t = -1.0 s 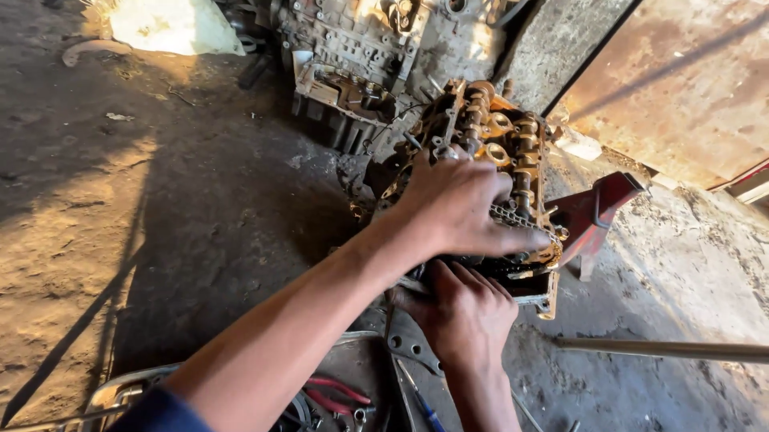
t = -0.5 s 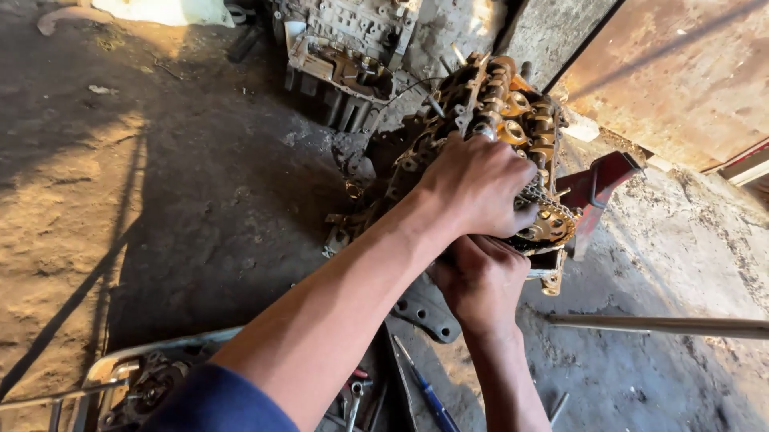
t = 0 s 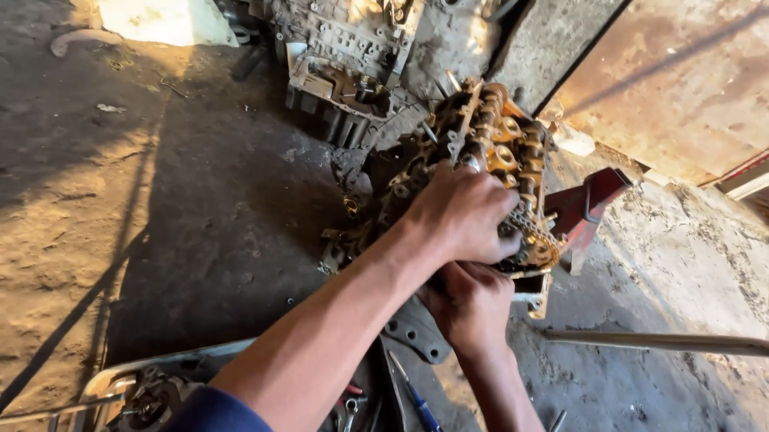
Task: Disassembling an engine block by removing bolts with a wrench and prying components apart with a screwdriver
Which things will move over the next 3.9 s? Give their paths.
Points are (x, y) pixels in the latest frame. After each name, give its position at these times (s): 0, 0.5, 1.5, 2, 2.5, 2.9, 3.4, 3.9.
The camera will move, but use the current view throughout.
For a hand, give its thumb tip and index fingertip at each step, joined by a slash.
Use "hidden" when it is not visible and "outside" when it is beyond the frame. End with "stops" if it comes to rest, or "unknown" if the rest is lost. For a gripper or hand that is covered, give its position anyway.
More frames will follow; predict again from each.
engine block with exposed camshafts and timing chain: (454, 216) (457, 210) (455, 210) (442, 220) (472, 221) (449, 212) (430, 205) (443, 199)
left hand: (515, 233)/(492, 221) (518, 236)/(497, 215) (517, 224)/(496, 208) (514, 225)/(495, 204) (505, 222)/(476, 200) (464, 206)/(441, 183) (461, 210)/(428, 178) (490, 180)/(438, 176)
right hand: (420, 277)/(445, 293) (408, 281)/(450, 302) (442, 266)/(452, 283) (463, 267)/(482, 265) (536, 251)/(537, 257) (502, 232)/(504, 246) (467, 215)/(494, 201) (512, 198)/(510, 185)

